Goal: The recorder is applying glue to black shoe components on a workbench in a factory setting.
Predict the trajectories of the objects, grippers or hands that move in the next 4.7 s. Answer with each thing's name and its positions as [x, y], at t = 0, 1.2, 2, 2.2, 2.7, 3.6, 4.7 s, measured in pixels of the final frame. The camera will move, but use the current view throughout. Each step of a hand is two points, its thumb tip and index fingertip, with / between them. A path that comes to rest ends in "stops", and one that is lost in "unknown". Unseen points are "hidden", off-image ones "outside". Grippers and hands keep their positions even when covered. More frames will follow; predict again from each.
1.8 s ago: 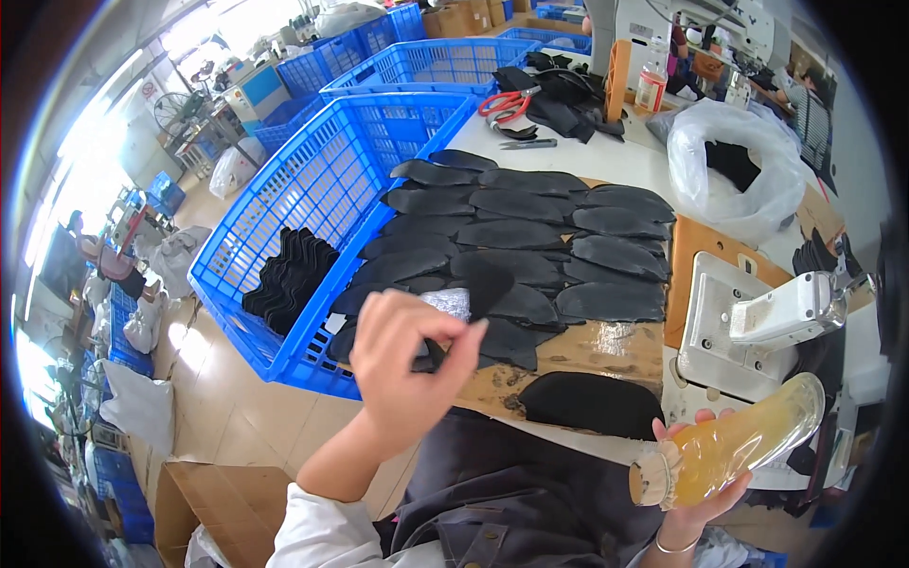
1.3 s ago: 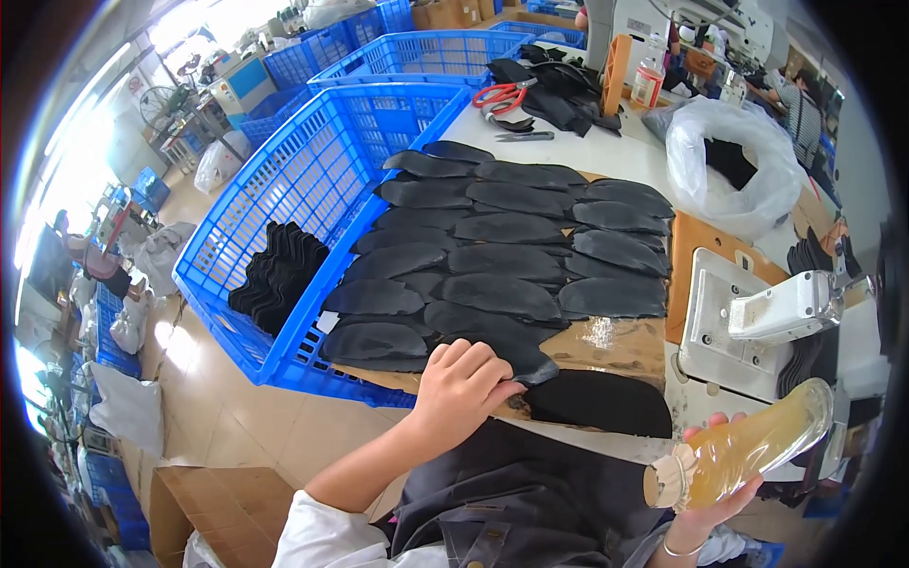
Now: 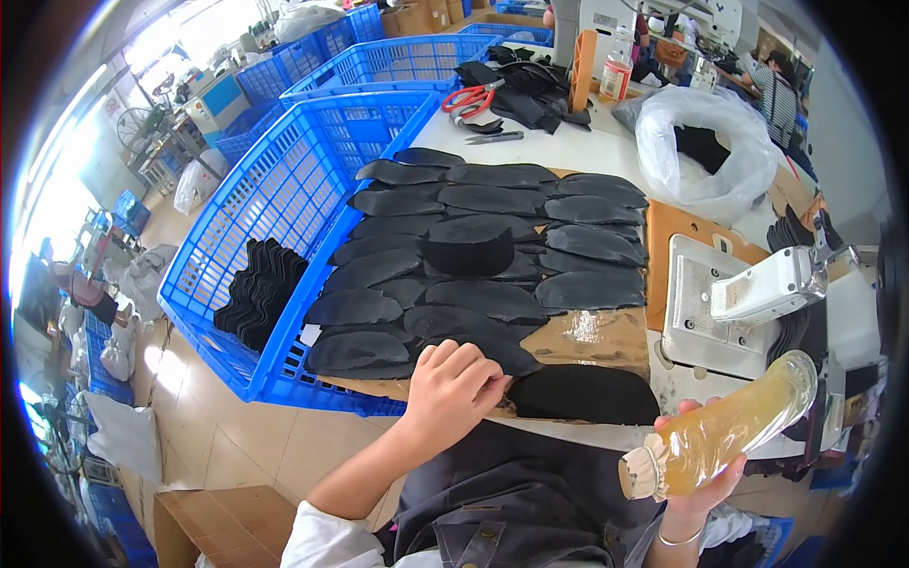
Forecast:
clear bottle of yellow glue: [721, 430] [718, 419] [675, 393] [663, 387] [765, 405] [753, 436] [743, 436]
black shoe piece: [582, 393] [582, 393] [582, 393] [582, 393] [582, 393] [582, 393] [611, 396]
left hand: [502, 379]/[494, 380] [497, 369]/[487, 326] [510, 416]/[521, 401] [516, 415]/[522, 402] [510, 412]/[521, 401] [508, 404]/[509, 399] [611, 430]/[616, 413]
right hand: [747, 462]/[721, 389] [702, 456]/[715, 372] [564, 442]/[621, 338] [544, 444]/[574, 352] [692, 446]/[742, 382] [737, 438]/[730, 400] [763, 461]/[756, 403]

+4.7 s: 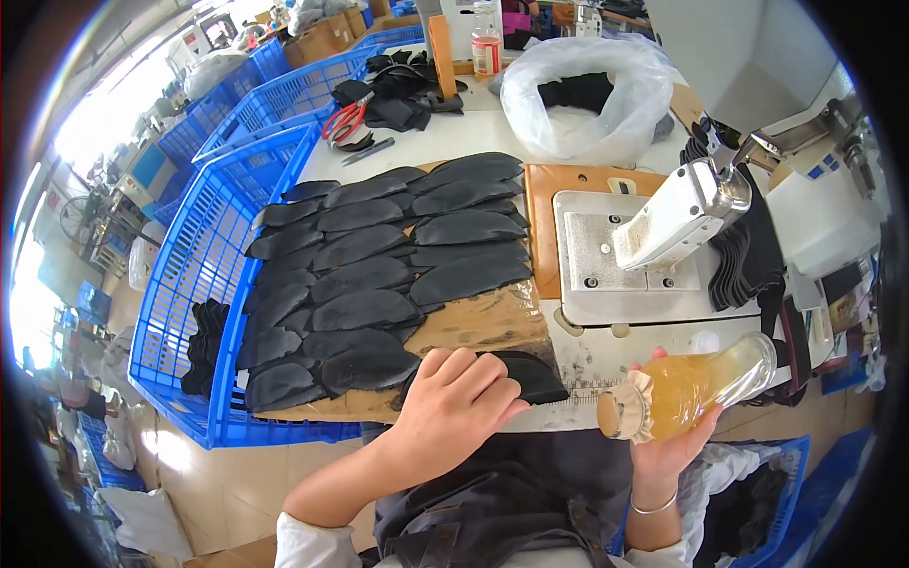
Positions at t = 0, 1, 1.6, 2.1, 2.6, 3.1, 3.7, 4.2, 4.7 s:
clear bottle of yellow glue: [689, 389] [637, 472] [713, 397] [688, 404] [655, 380] [669, 384] [675, 390] [738, 410] [763, 376]
black shoe piece: [523, 376] [510, 379] [510, 379] [513, 377] [447, 297] [433, 129] [456, 175] [372, 189] [372, 189]
left hand: [516, 414]/[511, 397] [414, 412]/[417, 401] [502, 429]/[497, 410] [500, 400]/[492, 395] [431, 325]/[418, 322] [428, 144]/[423, 144] [462, 187]/[445, 169] [408, 409]/[410, 398] [412, 411]/[412, 400]
right hand: [722, 411]/[696, 349] [560, 484]/[632, 391] [731, 427]/[720, 358] [730, 424]/[695, 362] [701, 389]/[643, 341] [710, 401]/[661, 352] [706, 413]/[657, 359] [762, 430]/[737, 370] [775, 398]/[762, 341]

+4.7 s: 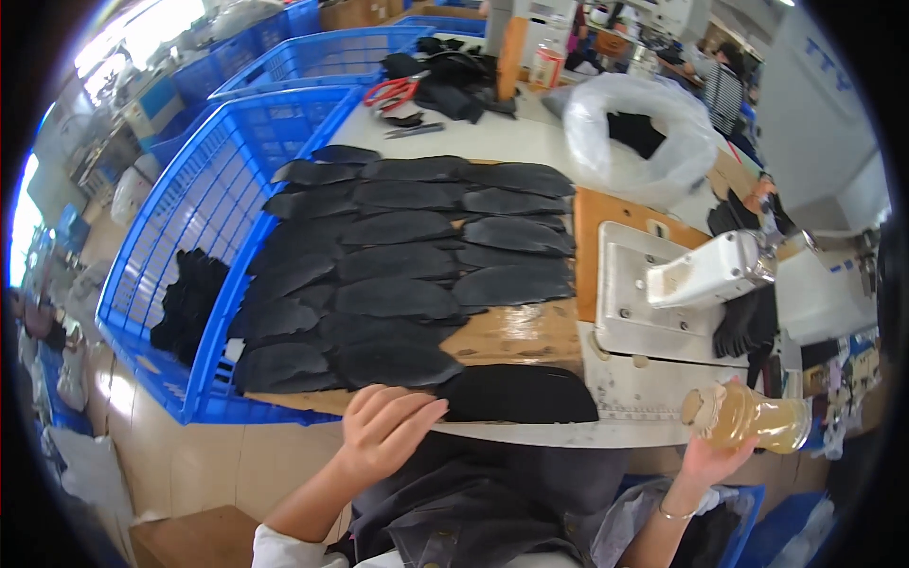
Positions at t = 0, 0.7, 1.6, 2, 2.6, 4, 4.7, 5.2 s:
clear bottle of yellow glue: [747, 419] [565, 403] [659, 449] [676, 433] [711, 434] [656, 407] [675, 421] [691, 416]
black shoe piece: [517, 393] [517, 393] [517, 393] [517, 393] [517, 393] [361, 206] [542, 261] [516, 256]
left hand: [432, 415]/[440, 404] [435, 412]/[446, 407] [427, 412]/[442, 403] [426, 416]/[438, 407] [513, 456]/[515, 459] [364, 206]/[354, 221] [547, 270]/[528, 266] [449, 346]/[448, 341]
right hand: [756, 438]/[750, 389] [470, 448]/[475, 358] [546, 482]/[607, 370] [589, 458]/[629, 381] [724, 459]/[711, 404] [698, 410]/[647, 374] [709, 429]/[667, 391] [720, 437]/[685, 383]

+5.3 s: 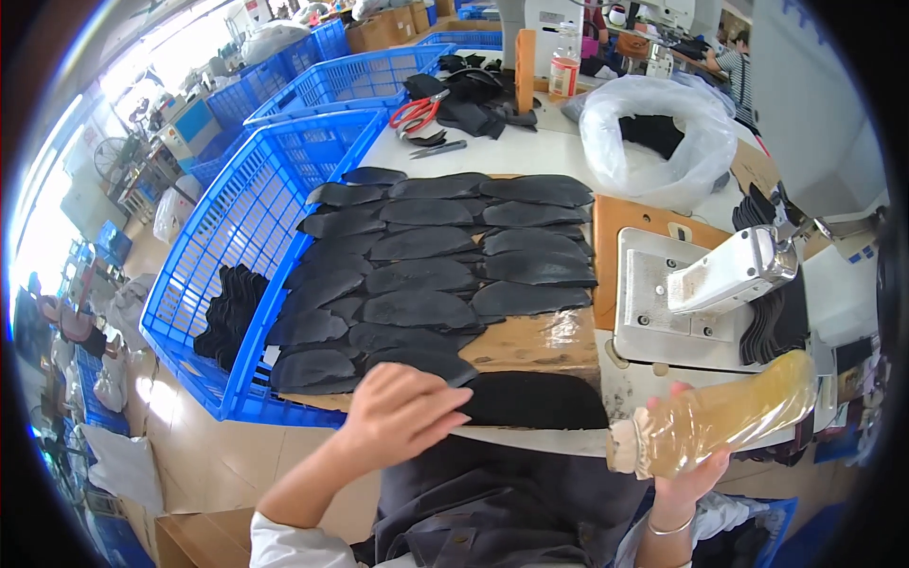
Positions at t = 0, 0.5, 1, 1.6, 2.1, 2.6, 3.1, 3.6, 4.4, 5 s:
clear bottle of yellow glue: [713, 420] [603, 390] [575, 398] [733, 427] [684, 450] [726, 417] [722, 424] [716, 424] [707, 417] [706, 412]
black shoe piece: [534, 400] [534, 400] [534, 400] [534, 400] [534, 400] [570, 401] [556, 399] [557, 398] [557, 296] [527, 308]
left hand: [453, 408]/[457, 395] [456, 423]/[464, 407] [454, 423]/[463, 409] [454, 417]/[461, 410] [450, 417]/[453, 412] [563, 436]/[563, 416] [555, 427]/[549, 406] [549, 404]/[546, 399] [546, 307]/[533, 303] [456, 379]/[452, 366]
right hand: [735, 447]/[706, 382] [502, 454]/[520, 355] [481, 442]/[497, 349] [651, 448]/[716, 366] [601, 464]/[655, 382] [741, 437]/[732, 388] [729, 449]/[713, 392] [728, 451]/[707, 387] [722, 444]/[697, 384] [722, 441]/[698, 378]

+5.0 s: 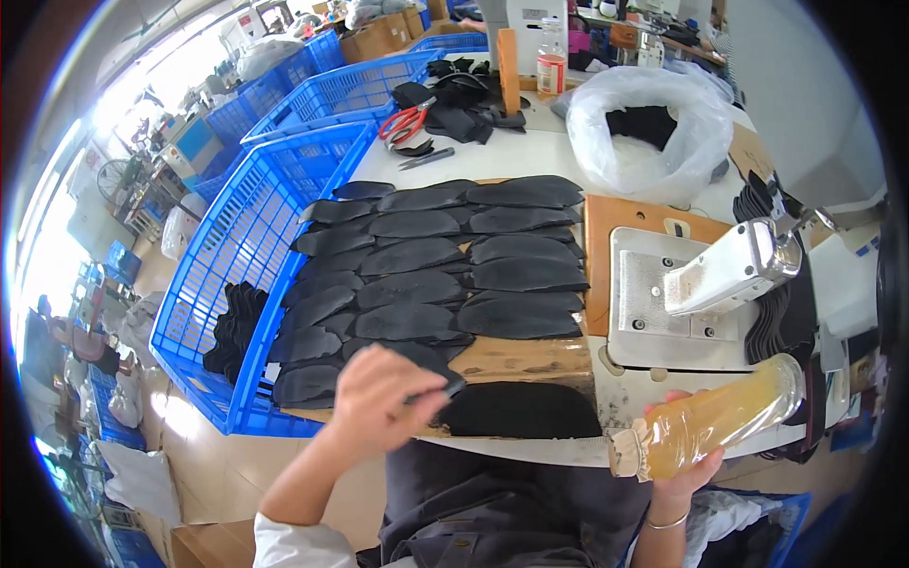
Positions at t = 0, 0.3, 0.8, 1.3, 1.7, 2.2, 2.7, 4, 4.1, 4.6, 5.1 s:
clear bottle of yellow glue: [707, 422] [673, 424] [525, 434] [728, 428] [582, 452] [754, 425] [722, 421] [718, 421] [716, 421] [719, 420] [665, 413]
black shoe piece: [521, 410] [521, 410] [521, 410] [521, 410] [521, 410] [521, 410] [548, 412] [543, 228] [547, 237] [521, 239] [521, 239]
left hand: [444, 394]/[438, 382] [457, 429]/[451, 417] [451, 435]/[457, 426] [450, 429]/[455, 423] [441, 433]/[450, 422] [505, 455]/[494, 445] [544, 433]/[537, 424] [539, 242]/[524, 240] [543, 251]/[524, 243] [475, 295]/[468, 290] [446, 435]/[450, 423]
right hand: [723, 452]/[699, 385] [631, 480]/[663, 356] [442, 461]/[445, 376] [627, 466]/[683, 379] [496, 481]/[518, 395] [747, 445]/[750, 389] [742, 443]/[730, 389] [742, 439]/[725, 391] [741, 437]/[724, 391] [743, 439]/[724, 392] [607, 474]/[642, 356]

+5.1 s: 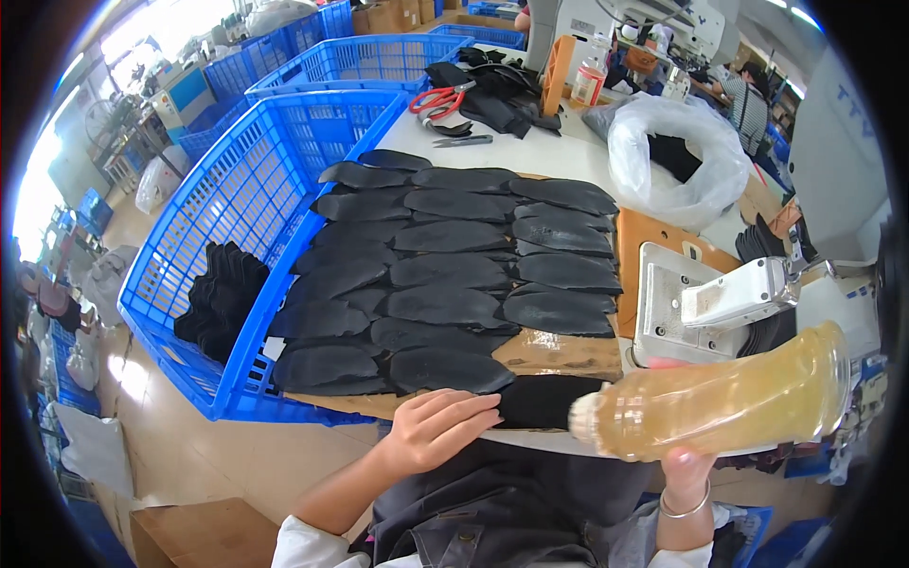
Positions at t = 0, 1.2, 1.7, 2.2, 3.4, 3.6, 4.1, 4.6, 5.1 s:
clear bottle of yellow glue: [714, 402] [670, 435] [717, 434] [728, 427] [717, 429] [721, 430] [721, 429] [733, 413] [629, 417]
black shoe piece: [547, 402] [547, 402] [547, 402] [592, 403] [380, 138] [459, 149] [475, 194] [462, 196] [462, 196]
left hand: [485, 425]/[494, 412] [482, 422]/[496, 413] [480, 421]/[490, 415] [588, 450]/[591, 429] [377, 153]/[362, 163] [450, 163]/[438, 167] [471, 202]/[451, 188] [482, 406]/[491, 391] [484, 426]/[496, 411]
right hand: [675, 453]/[689, 356] [564, 461]/[623, 361] [641, 464]/[679, 394] [738, 443]/[733, 401] [725, 450]/[712, 404] [724, 451]/[714, 407] [724, 450]/[715, 404] [727, 448]/[722, 377] [521, 451]/[545, 364]

